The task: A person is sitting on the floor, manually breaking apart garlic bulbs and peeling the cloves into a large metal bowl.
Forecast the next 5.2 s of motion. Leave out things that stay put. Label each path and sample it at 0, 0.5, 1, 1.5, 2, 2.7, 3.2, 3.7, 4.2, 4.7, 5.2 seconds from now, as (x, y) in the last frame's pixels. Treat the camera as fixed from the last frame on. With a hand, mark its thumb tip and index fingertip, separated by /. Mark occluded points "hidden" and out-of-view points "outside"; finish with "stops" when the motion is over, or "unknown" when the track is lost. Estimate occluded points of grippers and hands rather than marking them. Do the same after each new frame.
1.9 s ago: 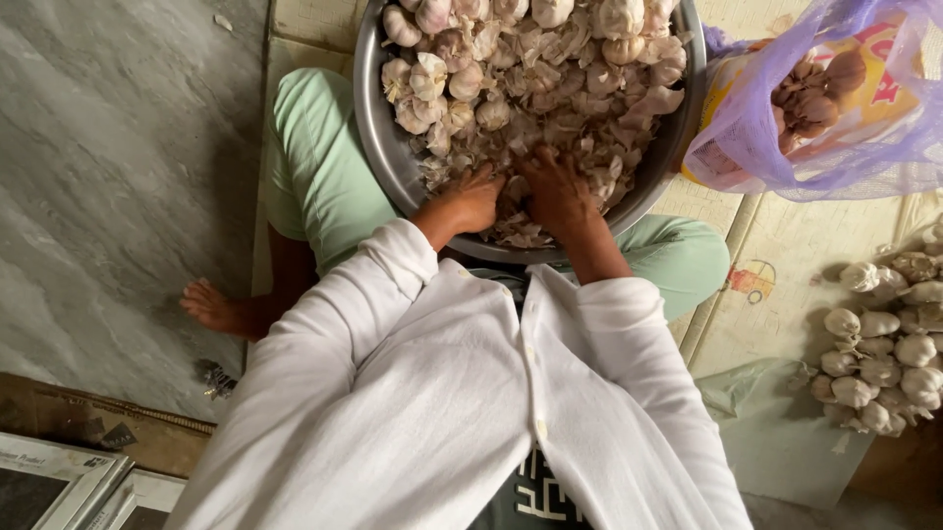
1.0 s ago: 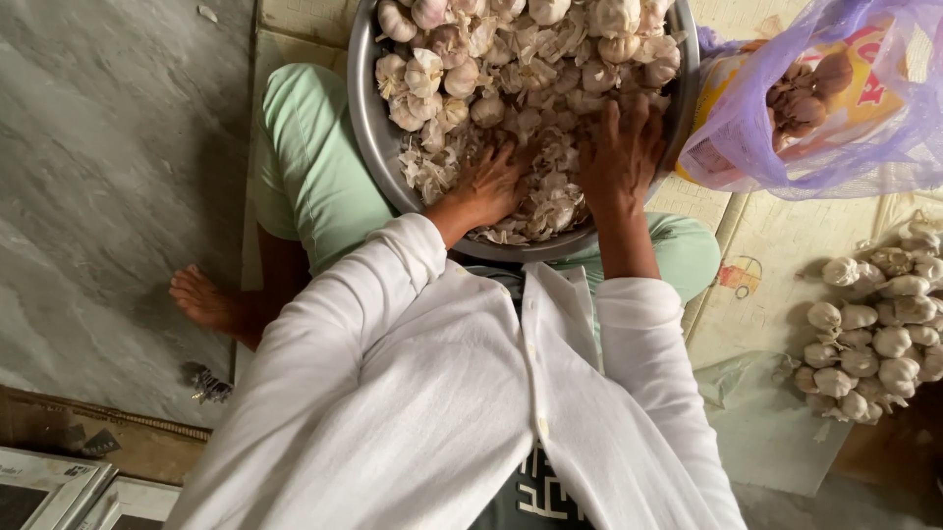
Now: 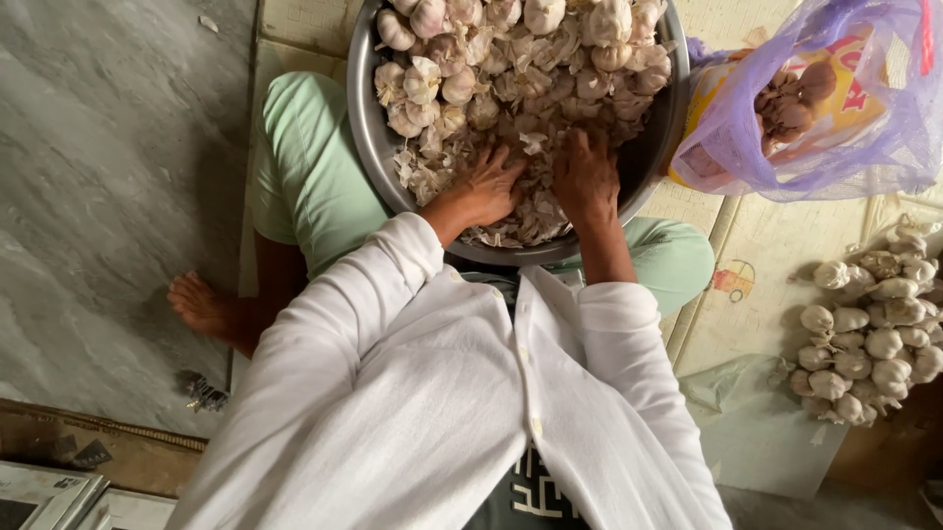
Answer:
small garlic bulb: (414, 116) (414, 116) (417, 117) (458, 136) (467, 73) (582, 130) (598, 111) (599, 124) (599, 127) (602, 129) (601, 139)
left hand: (521, 190)/(522, 168) (455, 138)/(444, 124) (442, 132)/(437, 119) (463, 150)/(459, 129) (449, 90)/(477, 66) (570, 140)/(595, 107) (577, 123)/(603, 78) (584, 137)/(606, 98) (580, 140)/(606, 100) (599, 151)/(609, 142) (591, 130)/(610, 85)
right hand: (560, 159)/(570, 139) (538, 159)/(543, 134) (533, 164)/(532, 153) (536, 166)/(531, 154) (550, 160)/(546, 140) (580, 151)/(601, 117) (581, 176)/(579, 162) (601, 141)/(606, 135) (606, 162)/(611, 137) (594, 158)/(608, 108) (606, 165)/(627, 125)

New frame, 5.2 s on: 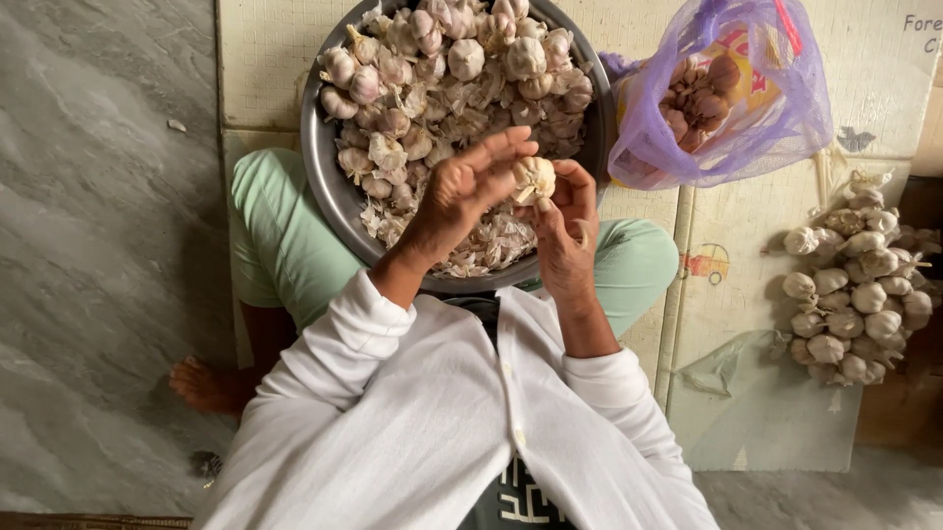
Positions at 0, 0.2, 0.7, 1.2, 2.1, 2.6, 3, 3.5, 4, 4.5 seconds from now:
small garlic bulb: (533, 180) (533, 178) (526, 175) (518, 164) (524, 184) (519, 191) (510, 191) (497, 196) (507, 201) (511, 206)
left hand: (516, 177)/(528, 134) (533, 206)/(538, 149) (522, 192)/(534, 151) (514, 190)/(520, 138) (514, 188)/(526, 153) (504, 181)/(539, 158) (504, 164)/(542, 162) (501, 150)/(525, 175) (512, 167)/(520, 178) (511, 170)/(527, 194)
right hand: (548, 199)/(561, 160) (542, 203)/(564, 169) (547, 183)/(553, 176) (556, 191)/(553, 198) (548, 192)/(547, 191) (564, 188)/(564, 187) (523, 210)/(525, 195) (505, 225)/(505, 225) (531, 212)/(533, 200) (540, 207)/(531, 209)

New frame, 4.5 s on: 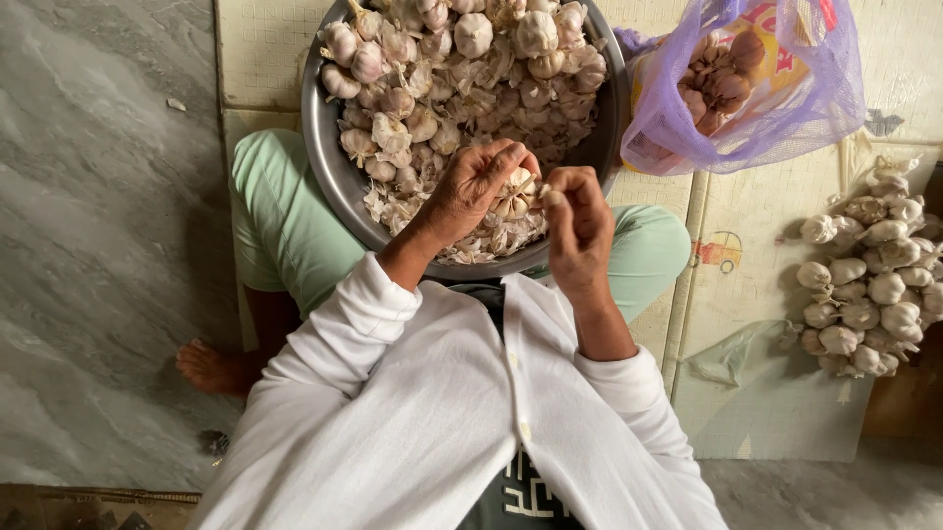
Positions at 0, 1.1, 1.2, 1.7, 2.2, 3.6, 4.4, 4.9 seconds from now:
small garlic bulb: (517, 190) (510, 187) (507, 189) (514, 194) (518, 191) (511, 191) (493, 184) (501, 189)
left hand: (518, 152)/(534, 178) (509, 143)/(542, 172) (502, 136)/(532, 158) (520, 152)/(531, 183) (533, 167)/(524, 187) (504, 151)/(522, 184) (475, 112)/(515, 165) (485, 119)/(517, 175)
right hand: (548, 191)/(538, 193) (530, 200)/(533, 200) (539, 197)/(542, 198) (540, 200)/(543, 191) (530, 198)/(533, 200) (513, 207)/(528, 197) (559, 198)/(565, 188) (523, 198)/(519, 191)

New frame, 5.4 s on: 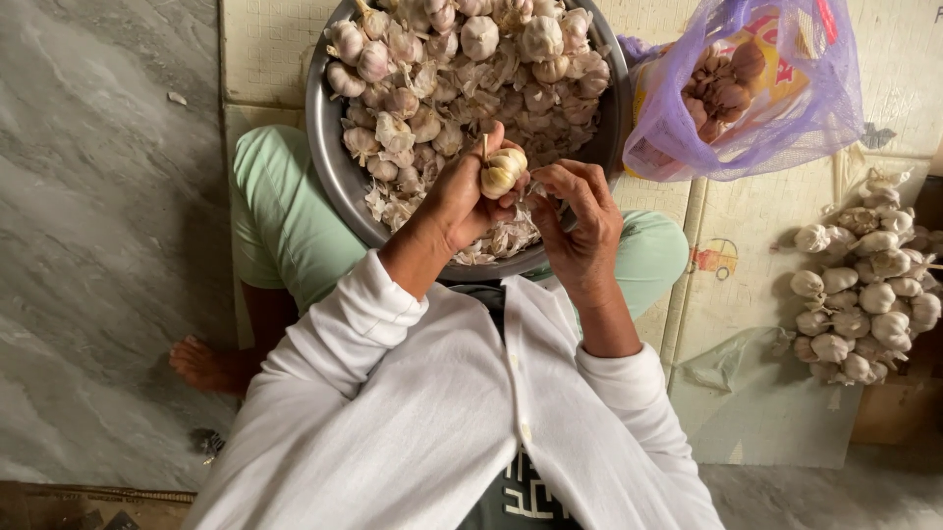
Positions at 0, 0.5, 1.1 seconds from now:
left hand: (493, 120)/(515, 155) (504, 125)/(524, 168) (492, 115)/(527, 173)
right hand: (526, 191)/(536, 168) (532, 187)/(529, 187) (519, 199)/(517, 189)

